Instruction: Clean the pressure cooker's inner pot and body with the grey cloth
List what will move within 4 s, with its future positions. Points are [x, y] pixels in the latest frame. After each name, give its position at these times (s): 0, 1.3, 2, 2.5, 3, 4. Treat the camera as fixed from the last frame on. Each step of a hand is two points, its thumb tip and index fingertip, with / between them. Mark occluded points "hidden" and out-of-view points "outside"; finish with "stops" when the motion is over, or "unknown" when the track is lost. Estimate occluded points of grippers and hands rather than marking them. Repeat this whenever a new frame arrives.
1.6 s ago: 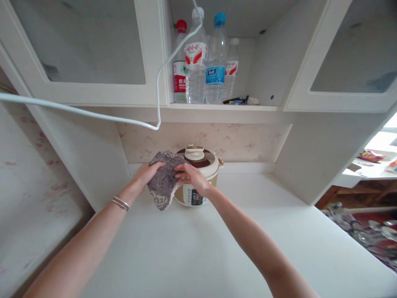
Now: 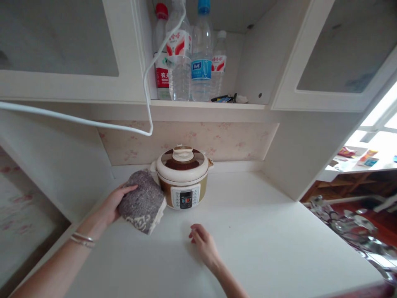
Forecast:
grey cloth: [143, 201] [250, 241] stops
cream and gold pressure cooker: [182, 178] [182, 178] [184, 177] [221, 172] [234, 172] [230, 175]
left hand: [141, 187]/[142, 183] [144, 189]/[146, 186] [157, 175]/[158, 168] [201, 175]/[199, 168] [212, 178]/[210, 169] [166, 238]/[172, 238]
right hand: [194, 228]/[190, 228] [231, 193]/[230, 192] [214, 162]/[217, 160] unknown

